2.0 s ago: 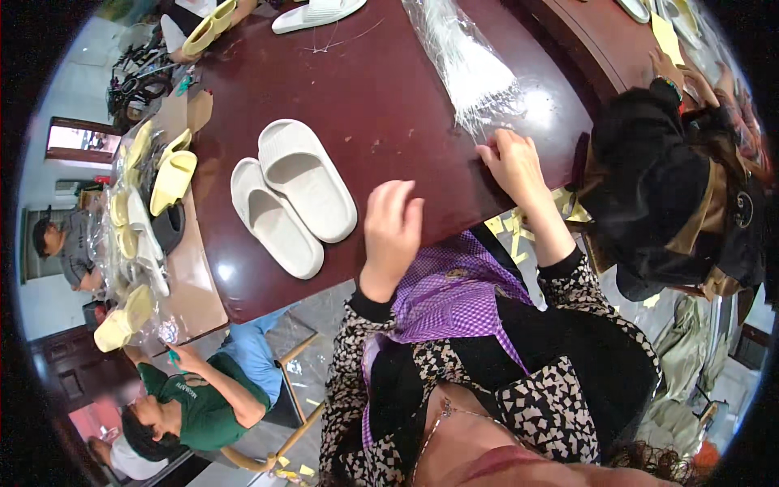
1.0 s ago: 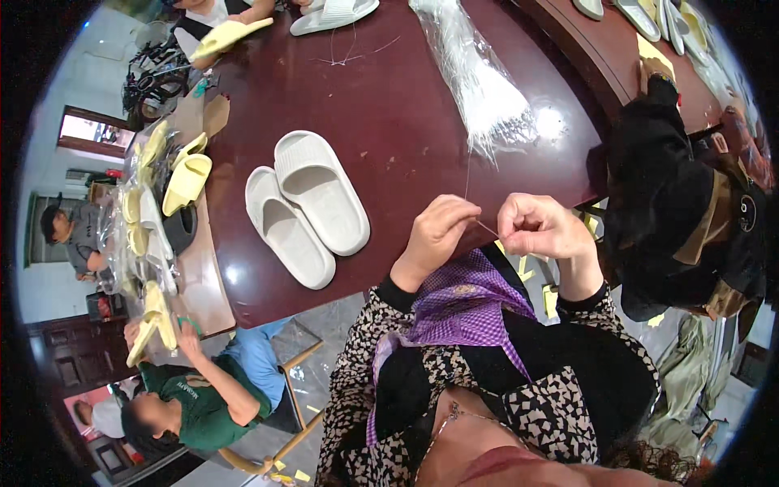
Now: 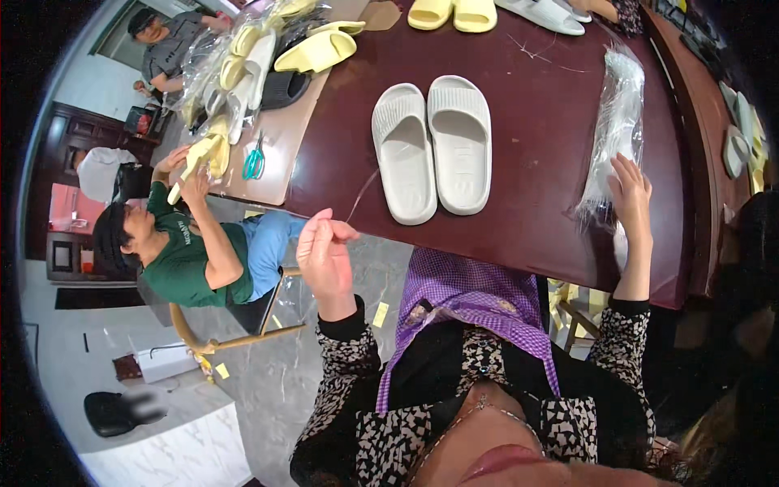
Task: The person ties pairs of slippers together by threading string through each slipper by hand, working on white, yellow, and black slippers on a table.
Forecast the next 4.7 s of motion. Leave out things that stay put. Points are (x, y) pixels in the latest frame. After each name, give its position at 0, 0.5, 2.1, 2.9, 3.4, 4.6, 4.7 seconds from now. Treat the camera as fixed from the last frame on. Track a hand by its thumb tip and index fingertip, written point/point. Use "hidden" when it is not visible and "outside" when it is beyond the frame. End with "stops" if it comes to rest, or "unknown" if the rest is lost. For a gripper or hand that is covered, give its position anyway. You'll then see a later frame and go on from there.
thin plastic string tie: (358, 201) (446, 201) (492, 236) (456, 137) (470, 104) (439, 99) (447, 95)
left hand: (325, 222)/(333, 208) (430, 201)/(434, 183) (472, 242)/(466, 238) (445, 147)/(440, 147) (443, 144)/(439, 146) (448, 145)/(448, 133) (446, 148)/(447, 134)
right hand: (613, 176)/(613, 156) (456, 213)/(450, 199) (511, 206)/(513, 204) (476, 128)/(476, 123) (498, 79)/(505, 80) (431, 67)/(433, 68) (447, 64)/(448, 67)

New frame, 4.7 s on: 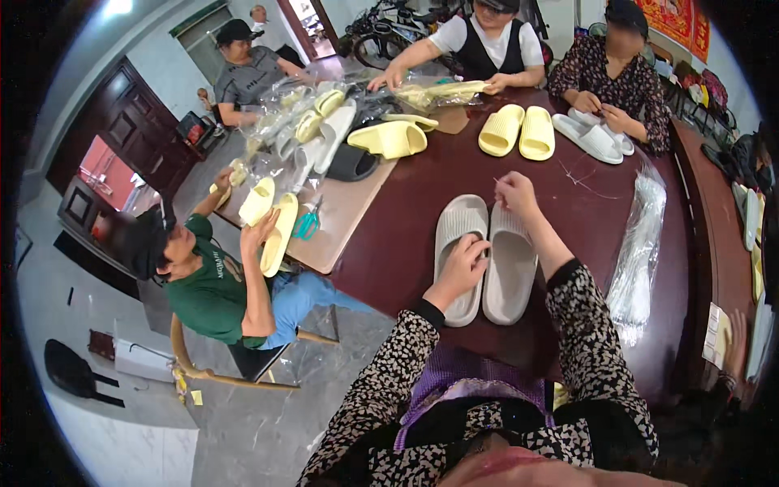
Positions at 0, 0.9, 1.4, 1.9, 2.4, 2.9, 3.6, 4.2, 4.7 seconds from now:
thin plastic string tie: (493, 213) (536, 222) (531, 212) (525, 216) (526, 225) stops
left hand: (484, 259)/(487, 248) (533, 232)/(537, 226) (524, 214)/(525, 216) (521, 216)/(524, 217) stops
right hand: (497, 184)/(497, 187) (542, 223)/(540, 223) (539, 217)/(537, 214) (532, 222)/(531, 217) (535, 229)/(533, 224) stops

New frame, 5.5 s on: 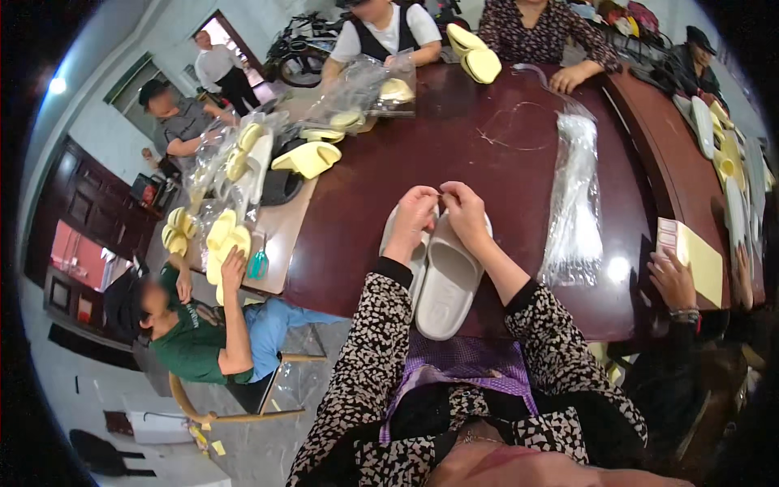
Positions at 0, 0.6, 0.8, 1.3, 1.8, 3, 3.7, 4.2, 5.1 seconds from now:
white slipper (left foot): (408, 250) (408, 250) (408, 250) (408, 250) (408, 250) (418, 259) (543, 224) (690, 160) (690, 160)
white slipper (right foot): (452, 275) (452, 275) (452, 275) (452, 275) (453, 265) (455, 208) (566, 163) (707, 142) (707, 142)
thin plastic string tie: (439, 194) (443, 197) (443, 197) (436, 201) (413, 207) hidden hidden hidden hidden
left hand: (436, 196)/(437, 199) (439, 196)/(441, 198) (438, 197)/(440, 198) (426, 194)/(428, 195) (398, 191)/(399, 191) (386, 270)/(386, 263) (377, 270)/(375, 262) (385, 272)/(385, 266) (388, 273)/(389, 268)
right hand: (448, 194)/(447, 190) (448, 196)/(450, 190) (446, 196)/(449, 189) (450, 213)/(449, 206) (441, 272)/(437, 261) (439, 229)/(447, 225) (534, 182)/(534, 178) (664, 128)/(665, 115) (570, 281)/(577, 270)

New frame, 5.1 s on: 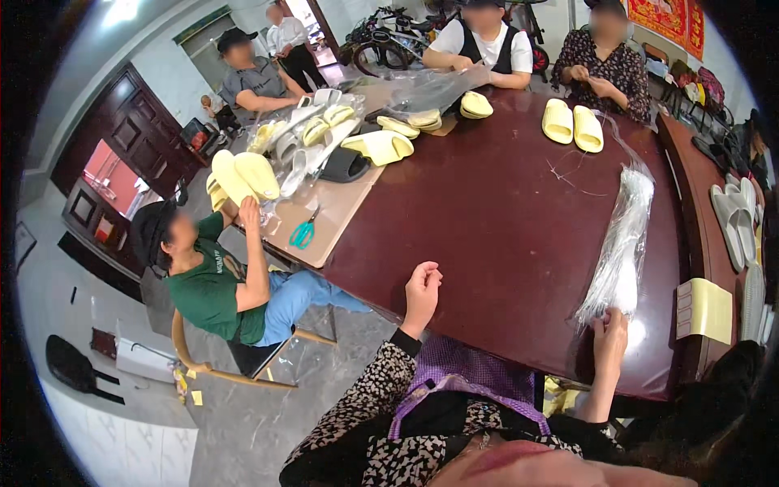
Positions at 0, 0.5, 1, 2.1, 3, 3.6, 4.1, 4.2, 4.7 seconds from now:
thin plastic string tie: hidden hidden hidden (573, 320) (451, 321) (412, 276) (421, 296) (461, 281) (490, 256)
left hand: (435, 272)/(436, 267) (433, 272)/(435, 266) (433, 270)/(435, 266) (562, 320)/(566, 319) (411, 313)/(410, 311) (425, 301)/(430, 298) (347, 284)/(353, 281) (345, 284)/(351, 281) (334, 240)/(342, 232)
right hand: (600, 320)/(609, 311) (606, 313)/(611, 308) (607, 317)/(607, 317) (585, 328)/(584, 325) (616, 291)/(619, 264) (467, 323)/(456, 307) (482, 299)/(476, 300) (510, 270)/(503, 272) (523, 249)/(515, 251)

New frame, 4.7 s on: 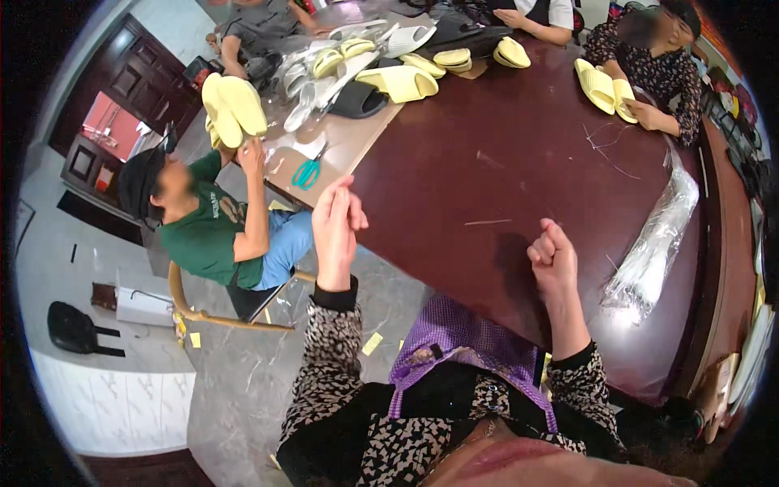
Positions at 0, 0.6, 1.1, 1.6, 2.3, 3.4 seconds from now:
thin plastic string tie: (517, 223) (535, 223) (536, 216) (570, 191) hidden hidden
yellow slipper (first pair, left foot): (398, 83) (398, 84) (433, 38) (475, 91) (429, 169) (506, 187)
yellow slipper (first pair, right foot): (422, 65) (422, 65) (458, 65) (488, 192) (488, 192) (540, 210)
left hand: (342, 188)/(353, 179) (402, 93)/(403, 94) (415, 29)/(417, 25) (447, 69)/(454, 61) (432, 192)/(429, 182) (445, 180)/(441, 164)
right hand: (553, 221)/(545, 222) (544, 235)/(536, 236) (547, 232)/(539, 233) (571, 211)/(564, 209) (565, 215)/(558, 214) (567, 211)/(561, 208)

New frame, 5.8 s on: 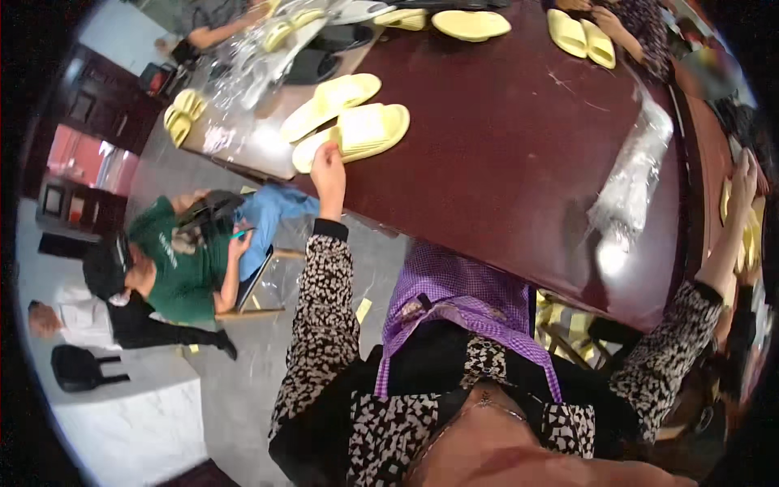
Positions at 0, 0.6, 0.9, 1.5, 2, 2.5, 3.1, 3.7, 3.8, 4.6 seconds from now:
thin plastic string tie: hidden hidden (551, 206) (516, 106) (484, 139) (484, 197) (470, 169) (516, 122) (507, 115) (485, 111)
yellow slipper (first pair, left foot): (733, 213) (749, 314) (749, 314) hidden hidden hidden hidden hidden hidden hidden
yellow slipper (second pair, left foot): (329, 105) (365, 122) (398, 139) (445, 143) (448, 138) stops
yellow slipper (second pair, right foot): (354, 136) (390, 151) (439, 175) (503, 154) stops
left hand: (353, 138)/(352, 131) (366, 129)/(361, 123) (418, 143)/(414, 140) (470, 146)/(462, 137) (473, 140)/(475, 129) (461, 199)/(460, 193) (472, 198)/(468, 197) (488, 161)/(478, 164) (488, 162)/(479, 165) (494, 167)/(485, 167)

